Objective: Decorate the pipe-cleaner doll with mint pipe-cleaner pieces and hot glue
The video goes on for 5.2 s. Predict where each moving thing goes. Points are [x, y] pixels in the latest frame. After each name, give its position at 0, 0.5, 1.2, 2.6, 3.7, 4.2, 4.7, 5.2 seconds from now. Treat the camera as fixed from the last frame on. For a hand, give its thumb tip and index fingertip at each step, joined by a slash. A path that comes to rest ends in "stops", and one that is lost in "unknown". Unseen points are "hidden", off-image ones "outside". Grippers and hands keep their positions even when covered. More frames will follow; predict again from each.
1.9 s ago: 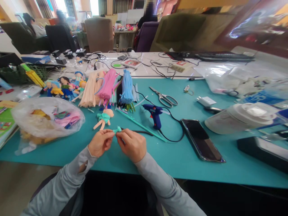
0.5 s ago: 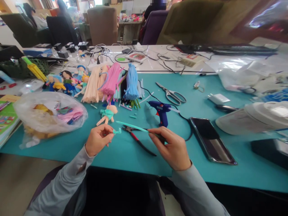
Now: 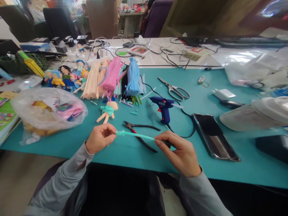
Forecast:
long mint pipe cleaner: [145, 137] [144, 138] [146, 138] [162, 141] [144, 104] [139, 105] [144, 106] [155, 110]
red and black cutting pliers: [137, 131] [137, 131] [137, 131] [137, 131] [132, 134] [130, 130] [131, 129] [133, 129]
left hand: [116, 136]/[114, 134] [116, 136]/[114, 135] [116, 134]/[115, 134] [121, 133]/[121, 135] [120, 118]/[116, 118] [121, 118]/[114, 115] [121, 119]/[115, 115] [120, 116]/[117, 121]
right hand: [157, 138]/[156, 143] [155, 138]/[154, 143] [156, 139]/[154, 144] [162, 138]/[158, 137] [134, 135]/[135, 142] [131, 131]/[133, 139] [131, 130]/[130, 135] [133, 131]/[130, 132]

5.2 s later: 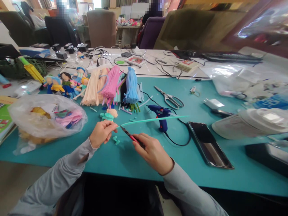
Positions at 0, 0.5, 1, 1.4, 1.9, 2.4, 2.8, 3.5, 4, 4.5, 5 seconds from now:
long mint pipe cleaner: [153, 119] [149, 118] [147, 120] [147, 121] [145, 120] [146, 120] [146, 120] [156, 121] [142, 137] [142, 137] [145, 121]
red and black cutting pliers: [132, 137] [131, 139] [130, 142] [130, 145] [133, 141] [132, 140] [133, 140] [131, 139] [130, 144] [129, 147] [132, 142]
left hand: [120, 124]/[117, 129] [123, 128]/[117, 132] [121, 128]/[115, 130] [120, 134]/[115, 134] [122, 128]/[114, 131] [122, 130]/[115, 131] [121, 130]/[115, 133] [122, 129]/[115, 129] [121, 129]/[114, 130] [121, 136]/[116, 136] [121, 128]/[113, 131]
right hand: [133, 140]/[129, 140] [131, 140]/[129, 149] [132, 145]/[128, 147] [131, 148]/[127, 148] [134, 142]/[130, 146] [133, 142]/[129, 145] [134, 142]/[129, 145] [132, 141]/[127, 140] [132, 147]/[129, 147] [132, 149]/[132, 148] [132, 143]/[129, 146]

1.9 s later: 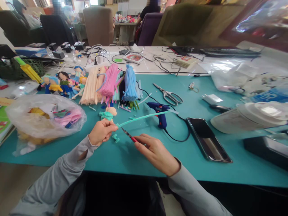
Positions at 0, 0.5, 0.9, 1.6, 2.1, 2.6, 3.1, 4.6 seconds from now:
long mint pipe cleaner: [144, 117] [145, 117] [145, 117] [155, 118] [142, 134] [142, 135] [145, 118] [147, 109]
red and black cutting pliers: [133, 139] [132, 138] [132, 138] [131, 136] [130, 142] [129, 145] [132, 139] [134, 138]
left hand: [121, 126]/[113, 129] [122, 128]/[114, 130] [121, 128]/[115, 131] [121, 127]/[115, 128] [120, 126]/[114, 129] [120, 134]/[116, 134] [121, 126]/[113, 130] [125, 129]/[116, 130]
right hand: [133, 140]/[130, 143] [133, 140]/[129, 143] [133, 139]/[129, 142] [132, 138]/[127, 138] [132, 145]/[129, 144] [132, 147]/[132, 146] [132, 141]/[129, 144] [134, 140]/[131, 137]

